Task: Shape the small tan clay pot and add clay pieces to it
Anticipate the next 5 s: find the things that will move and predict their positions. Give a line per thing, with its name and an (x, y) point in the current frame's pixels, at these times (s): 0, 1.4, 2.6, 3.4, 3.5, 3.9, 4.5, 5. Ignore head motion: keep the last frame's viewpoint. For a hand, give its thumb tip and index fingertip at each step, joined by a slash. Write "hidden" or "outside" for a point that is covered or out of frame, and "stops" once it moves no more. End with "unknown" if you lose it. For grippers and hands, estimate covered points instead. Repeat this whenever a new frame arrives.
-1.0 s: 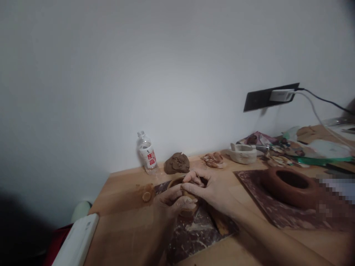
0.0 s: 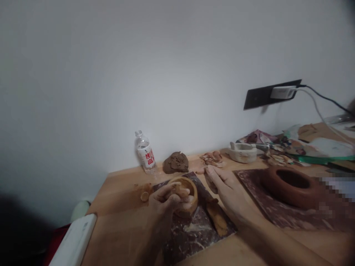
small tan clay lump: (183, 192) (183, 193) (191, 200) stops
tiny tan clay strip: (200, 173) (200, 173) (200, 173) (200, 173) (200, 173) (199, 175) (203, 183) (202, 186)
left hand: (182, 195)/(180, 186) (184, 197)/(182, 188) (199, 205)/(196, 195) (197, 204)/(193, 193) (197, 203)/(193, 193) (196, 203)/(193, 193) stops
right hand: (205, 166)/(209, 185) (206, 165)/(211, 177) (194, 192)/(187, 192) (203, 167)/(210, 182) (203, 164)/(210, 178) (197, 170)/(207, 181) (195, 176)/(211, 186) (197, 179)/(207, 190)

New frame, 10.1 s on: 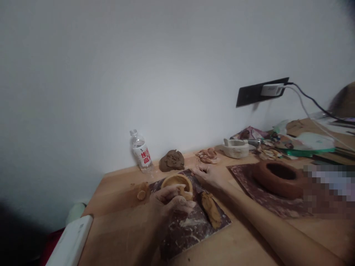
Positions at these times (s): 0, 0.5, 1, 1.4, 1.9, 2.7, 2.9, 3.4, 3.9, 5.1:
small tan clay lump: (186, 196) (186, 195) (191, 199) stops
tiny tan clay strip: (192, 172) (192, 168) (184, 189) (183, 191) (183, 193) (184, 191) (184, 188) (182, 190) (183, 188) hidden
left hand: (187, 194)/(184, 187) (188, 195)/(185, 187) (191, 202)/(192, 198) (193, 202)/(190, 202) (197, 203)/(195, 203) (196, 202)/(192, 203) (198, 203)/(196, 200) (199, 203)/(197, 202) (200, 202)/(198, 203) (198, 206)/(199, 203)
right hand: (191, 170)/(200, 177) (192, 165)/(201, 174) (186, 186)/(183, 189) (185, 190)/(181, 194) (185, 194)/(181, 195) (187, 191)/(181, 191) (186, 185)/(180, 188) (184, 191)/(179, 191) (186, 188)/(180, 189) unknown

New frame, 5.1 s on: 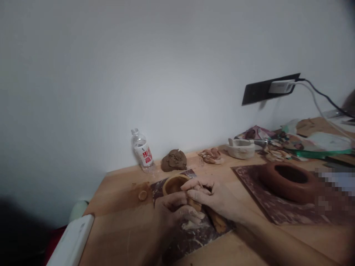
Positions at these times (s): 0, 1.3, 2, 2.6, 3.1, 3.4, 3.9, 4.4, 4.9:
small tan clay lump: (194, 204) (182, 191) (181, 191) (180, 190) (180, 190) (180, 190) (181, 192) (181, 191) (179, 189)
left hand: (201, 210)/(203, 206) (184, 194)/(177, 181) (179, 191)/(169, 176) (179, 190)/(170, 176) (177, 190)/(170, 176) (178, 191)/(171, 177) (181, 194)/(175, 183) (181, 192)/(174, 179) (181, 192)/(172, 177)

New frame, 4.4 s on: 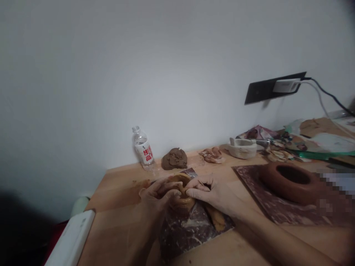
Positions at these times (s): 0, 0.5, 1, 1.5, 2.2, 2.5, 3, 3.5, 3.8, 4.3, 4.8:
small tan clay lump: (180, 189) (178, 187) (168, 181) (156, 191) (158, 187) (163, 188) (164, 189) (164, 190) (164, 190) (156, 199) (161, 200)
left hand: (181, 190)/(174, 177) (180, 190)/(172, 175) (172, 186)/(167, 179) (159, 194)/(159, 192) (159, 189)/(157, 174) (166, 191)/(160, 169) (169, 194)/(163, 168) (168, 193)/(161, 168) (167, 193)/(161, 168) (159, 199)/(154, 172) (164, 200)/(158, 172)
right hand: (186, 191)/(187, 196) (186, 192)/(187, 194) (187, 185)/(187, 190) (189, 176)/(192, 186) (189, 178)/(193, 189) (185, 187)/(187, 194) (174, 199)/(176, 198) (169, 197)/(174, 203) (169, 197)/(175, 202) (172, 183)/(175, 190) (185, 179)/(182, 184)

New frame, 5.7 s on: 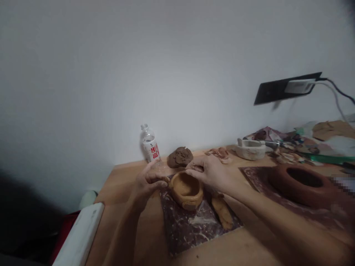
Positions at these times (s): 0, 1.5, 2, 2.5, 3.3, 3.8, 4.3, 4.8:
small tan clay lump: (166, 181) (170, 175) (170, 176) (171, 177) (171, 173) (168, 175) (170, 182) (168, 173)
left hand: (170, 183)/(161, 159) (173, 178)/(164, 160) (171, 174)/(159, 160) (175, 177)/(155, 160) unknown
right hand: (189, 171)/(188, 176) (179, 177)/(178, 178) (182, 176)/(180, 177) (183, 175)/(180, 177) (180, 175)/(178, 175) (177, 182)/(166, 168) (175, 179)/(167, 179) (181, 169)/(179, 171)

